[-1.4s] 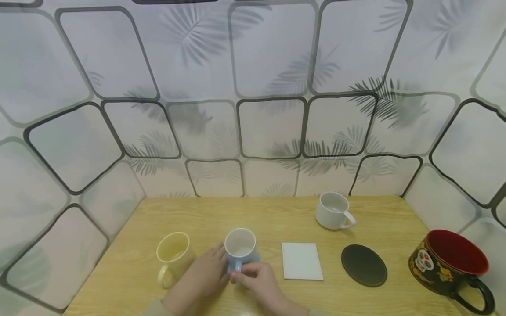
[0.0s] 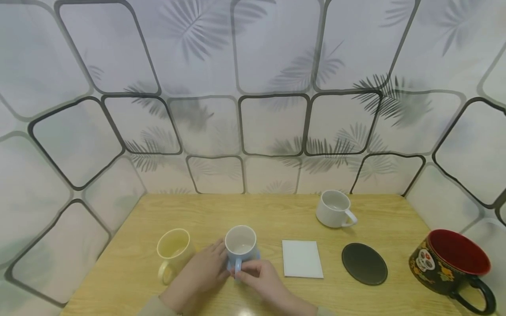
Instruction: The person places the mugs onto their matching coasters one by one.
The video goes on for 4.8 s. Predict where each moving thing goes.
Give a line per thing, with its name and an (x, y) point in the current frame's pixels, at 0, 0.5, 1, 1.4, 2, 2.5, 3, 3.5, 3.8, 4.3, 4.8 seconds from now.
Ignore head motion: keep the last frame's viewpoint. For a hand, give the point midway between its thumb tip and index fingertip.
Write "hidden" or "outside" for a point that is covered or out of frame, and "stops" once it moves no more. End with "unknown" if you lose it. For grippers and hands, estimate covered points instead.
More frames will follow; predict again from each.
left hand: (233, 256) (231, 256) (228, 251) (224, 247) (221, 243) (226, 243) (234, 246) (244, 253) (252, 253) (265, 256) (271, 258)
right hand: (232, 272) (237, 271) (240, 271) (243, 269) (254, 256) (266, 244) (277, 236) (286, 232) (295, 227) (305, 224) (313, 220)

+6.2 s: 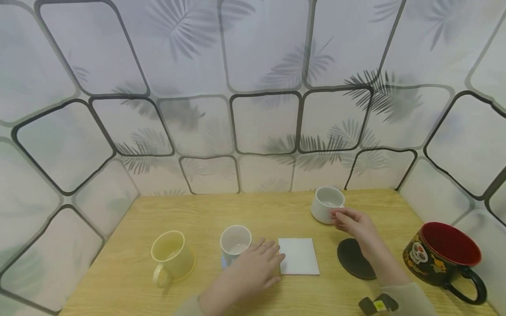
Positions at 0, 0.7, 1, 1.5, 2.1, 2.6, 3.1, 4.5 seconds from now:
left hand: (282, 266) (287, 266) (287, 263) (287, 257) (284, 255) unknown
right hand: (330, 213) (342, 211) (347, 209) (352, 209) (351, 210) (352, 211) (347, 212) (334, 218)

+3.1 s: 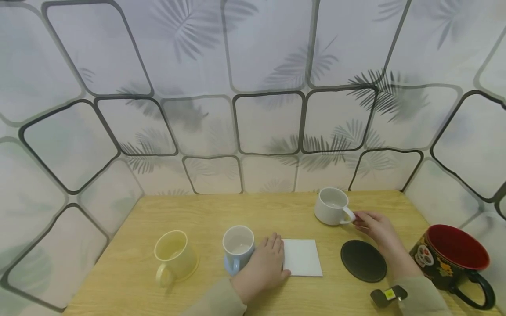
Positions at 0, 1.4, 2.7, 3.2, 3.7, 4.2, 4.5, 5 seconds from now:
white mug: (332, 206) (331, 208) (330, 209) (329, 210) (325, 213) (324, 216) (322, 218) (320, 224)
right hand: (351, 213) (338, 219) (334, 221) (331, 223) (328, 226) (326, 231) (325, 234) (321, 241)

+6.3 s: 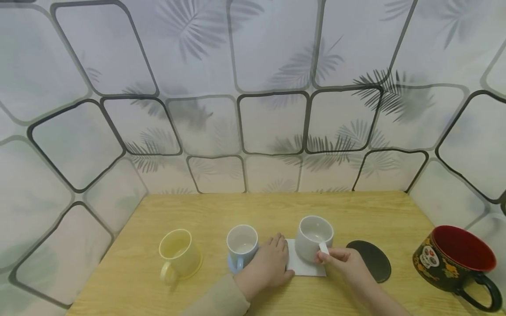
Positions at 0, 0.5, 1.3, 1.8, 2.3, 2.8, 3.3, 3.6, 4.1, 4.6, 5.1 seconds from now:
white mug: (315, 239) (311, 241) (308, 245) (307, 245) (307, 245) (308, 246) (308, 247) (307, 247) (309, 248) (309, 247) (309, 243)
right hand: (317, 256) (313, 259) (310, 265) (309, 267) (308, 268) (308, 268) (307, 268) (307, 268) (308, 268) (314, 266) (317, 263)

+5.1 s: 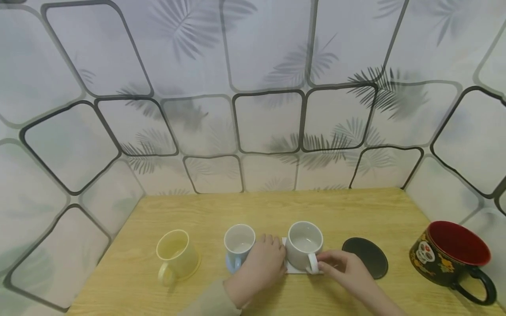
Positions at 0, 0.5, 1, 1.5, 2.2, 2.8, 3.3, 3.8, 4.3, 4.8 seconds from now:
left hand: (283, 254) (281, 259) (283, 252) (286, 247) (299, 250) (315, 260) (327, 266) (343, 273) (353, 275) (355, 274)
right hand: (315, 261) (317, 259) (321, 253) (329, 246) (340, 242) (357, 238) (371, 235) (386, 233) (417, 232) (443, 235)

